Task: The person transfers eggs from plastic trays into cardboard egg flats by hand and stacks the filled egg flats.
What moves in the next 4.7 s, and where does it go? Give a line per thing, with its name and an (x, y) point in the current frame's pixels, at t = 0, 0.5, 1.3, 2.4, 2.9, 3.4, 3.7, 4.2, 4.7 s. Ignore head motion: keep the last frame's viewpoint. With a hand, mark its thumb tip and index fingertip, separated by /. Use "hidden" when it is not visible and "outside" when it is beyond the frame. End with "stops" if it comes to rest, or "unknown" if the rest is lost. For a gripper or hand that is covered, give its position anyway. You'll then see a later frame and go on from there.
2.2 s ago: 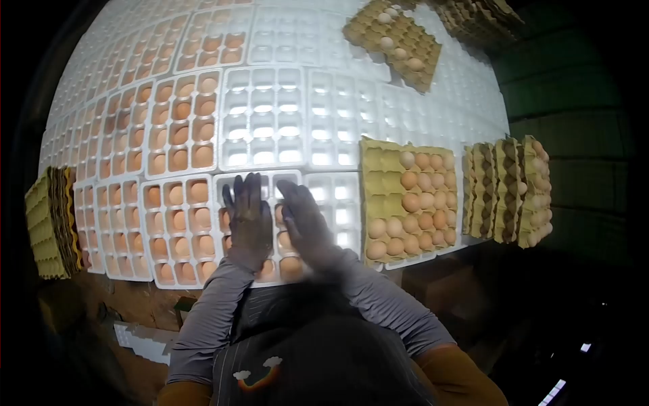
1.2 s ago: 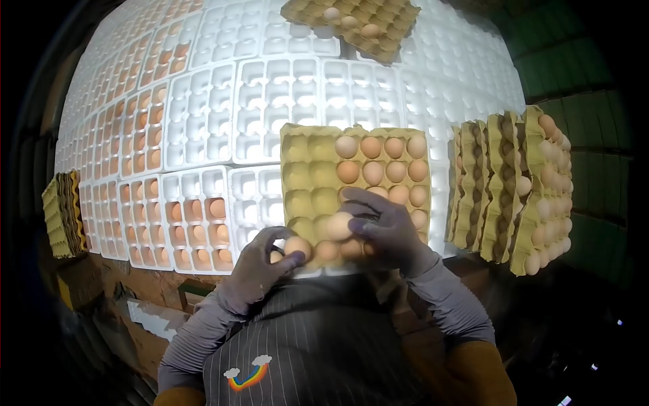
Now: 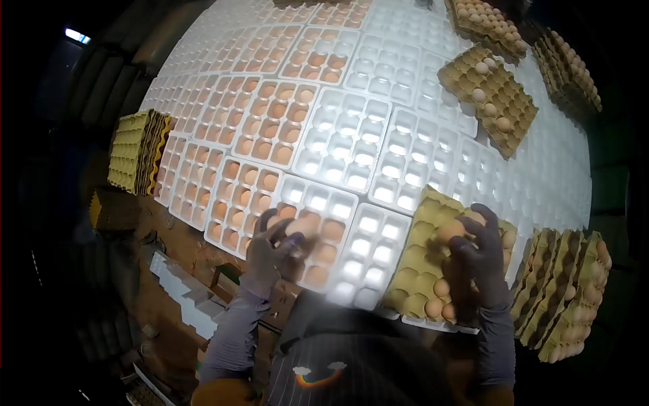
handful of brown eggs: (292, 226) (307, 156) (332, 171) stops
handful of brown eggs: (461, 227) (317, 193) stops
handful of brown eggs: hidden hidden hidden (458, 268) (443, 263) (326, 198) (309, 120) hidden hidden
handful of brown eggs: hidden hidden hidden (481, 281) (505, 300) (435, 240) (373, 138) hidden hidden
left hand: (301, 237)/(295, 223) (308, 159)/(311, 144) (426, 212)/(439, 199) (454, 276)/(474, 259) (436, 291)/(445, 277) (338, 210)/(325, 190) (321, 139)/(321, 123) (362, 116)/(364, 95) (444, 214)/(458, 204)
right hand: (454, 242)/(460, 220) (307, 202)/(303, 186) (475, 259)/(478, 244) (475, 296)/(475, 284) (501, 314)/(497, 292) (453, 225)/(429, 236) (363, 151)/(367, 137) (374, 123)/(381, 97) (515, 253)/(526, 236)

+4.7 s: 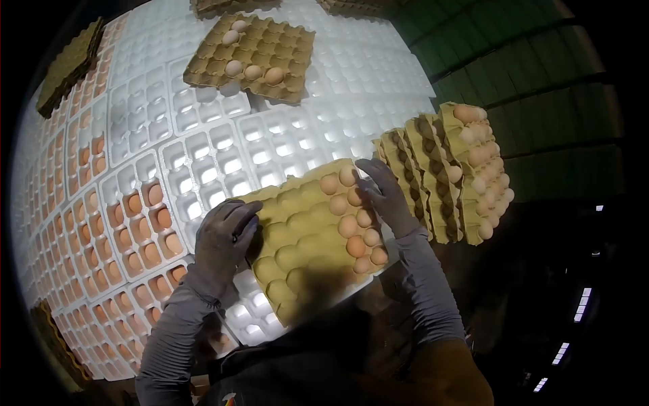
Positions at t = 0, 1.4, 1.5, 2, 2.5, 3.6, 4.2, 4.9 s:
handful of brown eggs: hidden (335, 202) (336, 202) (221, 260) (91, 164) hidden hidden hidden
handful of brown eggs: hidden (413, 215) (421, 219) (310, 235) (120, 167) hidden hidden hidden
handful of brown eggs: hidden hidden hidden hidden hidden hidden (327, 294) (341, 251)
handful of brown eggs: hidden hidden hidden hidden hidden (359, 246) (412, 226) (385, 252)
left hand: (251, 224)/(256, 205) (347, 229)/(341, 210) (353, 231)/(349, 212) (200, 255)/(221, 236) (103, 171)/(100, 155) (262, 256)/(265, 238) (342, 289)/(338, 280) (359, 267)/(357, 258)
right hand: (362, 187)/(360, 164) (418, 215)/(398, 209) (428, 227)/(405, 211) (301, 240)/(289, 222) (122, 187)/(115, 176) (360, 250)/(353, 231) (388, 238)/(384, 217) (384, 259)/(376, 246)

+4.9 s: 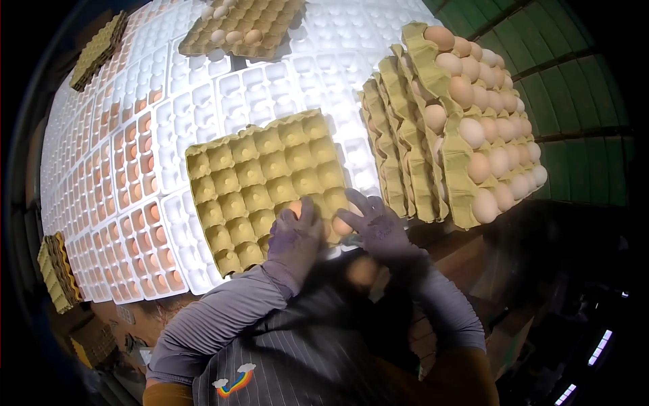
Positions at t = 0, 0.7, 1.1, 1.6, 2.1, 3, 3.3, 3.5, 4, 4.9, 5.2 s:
yellow cardboard egg flat: (270, 191) (270, 191) (270, 191) (270, 191) (270, 191) (77, 221) (38, 281) (55, 273) (55, 276) (80, 244) (80, 244)
stack of empty cardboard egg flats: (59, 272) (59, 272) (59, 272) (59, 272) (59, 272) (59, 272) (59, 272) (56, 276) (55, 278) (92, 240) (92, 240)
handful of brown eggs: (296, 211) (157, 203) (117, 96) (141, 92) (141, 92) hidden hidden hidden hidden hidden hidden
handful of brown eggs: (347, 220) (214, 176) (158, 74) (180, 67) (183, 77) stops
handful of brown eggs: hidden hidden hidden hidden hidden hidden hidden hidden hidden (512, 45) (478, 45)
left hand: (310, 232)/(310, 221) (141, 197)/(155, 199) (124, 102)/(122, 96) (154, 65)/(153, 55) (144, 95)/(138, 82) (104, 281)/(95, 268) (56, 309)/(54, 308) (65, 296)/(69, 297) (70, 305)/(70, 297) (133, 189)/(131, 158) (445, 43)/(452, 17)
right hand: (350, 231)/(341, 213) (189, 149)/(196, 159) (147, 83)/(150, 69) (169, 72)/(172, 61) (193, 68)/(188, 52) (94, 275)/(104, 232) (93, 312)/(80, 282) (104, 298)/(94, 271) (112, 293)/(106, 262) (472, 257)/(473, 232) (483, 53)/(470, 34)

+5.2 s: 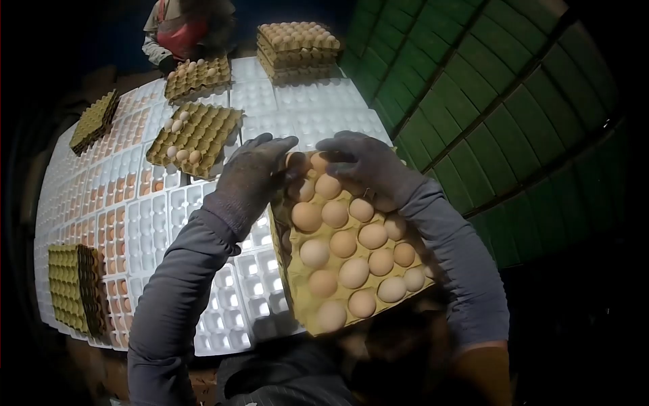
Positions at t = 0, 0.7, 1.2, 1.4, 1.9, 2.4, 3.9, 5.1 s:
handful of brown eggs: (296, 164) (300, 180) (296, 187) (293, 206) (178, 355) (132, 324) hidden hidden
handful of brown eggs: (320, 162) (345, 165) (347, 163) (336, 175) (175, 340) (158, 337) hidden hidden
handful of brown eggs: hidden hidden hidden hidden hidden hidden (386, 223) (363, 293)
left hand: (285, 173)/(293, 143) (310, 187)/(299, 171) (300, 197)/(307, 182) (298, 229)/(304, 196) (182, 364)/(182, 350) (148, 335)/(143, 320) (305, 259)/(302, 256) (224, 321)/(267, 306)
right hand: (330, 167)/(321, 149) (333, 170)/(329, 155) (346, 195)/(338, 178) (341, 219)/(338, 198) (197, 350)/(199, 340) (164, 353)/(157, 347) (369, 223)/(356, 223) (369, 310)/(361, 289)

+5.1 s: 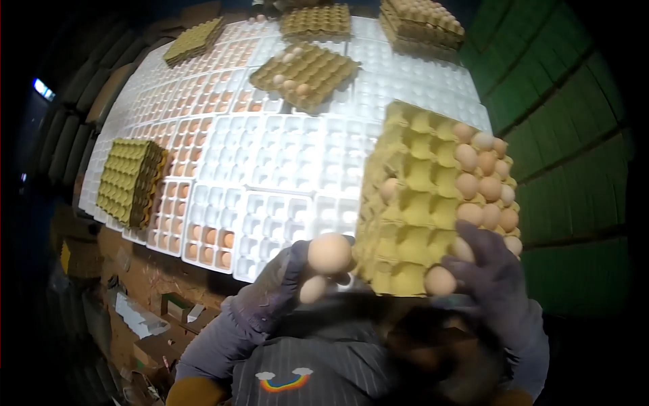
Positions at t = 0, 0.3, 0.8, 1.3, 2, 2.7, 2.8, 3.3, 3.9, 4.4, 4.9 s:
handful of brown eggs: (324, 264) (236, 274) (196, 195) hidden hidden hidden hidden hidden hidden hidden hidden
handful of brown eggs: (451, 266) (263, 279) (208, 210) hidden hidden hidden hidden hidden hidden hidden hidden
handful of brown eggs: hidden hidden hidden hidden (473, 145) (457, 105) (452, 106) (424, 113) (385, 123) (216, 224) (204, 147)
handful of pale and brown eggs: hidden hidden hidden hidden (501, 146) (485, 142) (492, 131) (511, 151) (521, 146) (242, 169) (218, 167)
left hand: (300, 241)/(343, 247) (229, 262)/(247, 271) (199, 205)/(201, 193) (217, 183)/(212, 162) (474, 139)/(477, 130) (467, 83)/(473, 98) (485, 148)/(477, 134) (496, 140)/(501, 136) (367, 87)/(395, 111) (214, 232)/(220, 218) (207, 162)/(211, 148)
right hand: (449, 286)/(451, 261) (262, 303)/(259, 271) (206, 225)/(202, 214) (227, 216)/(227, 192) (523, 198)/(523, 178) (492, 145)/(486, 128) (499, 130)/(495, 114) (516, 142)/(510, 155) (524, 143)/(511, 139) (234, 169)/(244, 167) (215, 178)/(213, 170)

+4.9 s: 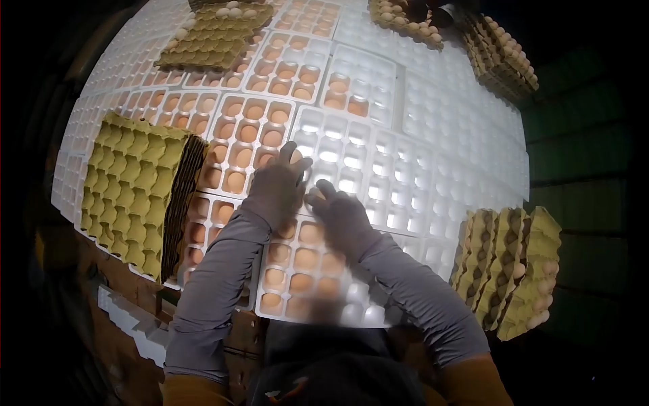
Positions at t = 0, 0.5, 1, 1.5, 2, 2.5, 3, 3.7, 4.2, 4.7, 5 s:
handful of brown eggs: hidden hidden (559, 275) (570, 266) (550, 286) (569, 279) (557, 283) (355, 206) (310, 110) hidden hidden
handful of pale and brown eggs: hidden hidden (568, 279) (562, 270) (564, 273) (561, 273) (576, 305) (487, 242) (330, 140) hidden hidden
left hand: (301, 184)/(306, 162) (339, 170)/(359, 150) (548, 282)/(557, 270) (576, 257)/(572, 246) (543, 294)/(546, 284) (574, 272)/(567, 269) (549, 291)/(560, 279) (366, 215)/(353, 193) (317, 130)/(320, 112) (354, 114)/(359, 93) (499, 190)/(514, 173)
right hand: (318, 212)/(312, 199) (375, 226)/(376, 202) (487, 372)/(492, 359) (564, 272)/(568, 255) (567, 274)/(559, 267) (551, 289)/(556, 275) (579, 308)/(570, 294) (484, 264)/(479, 234) (330, 155)/(323, 141) (380, 208)/(384, 181) (423, 322)/(427, 301)

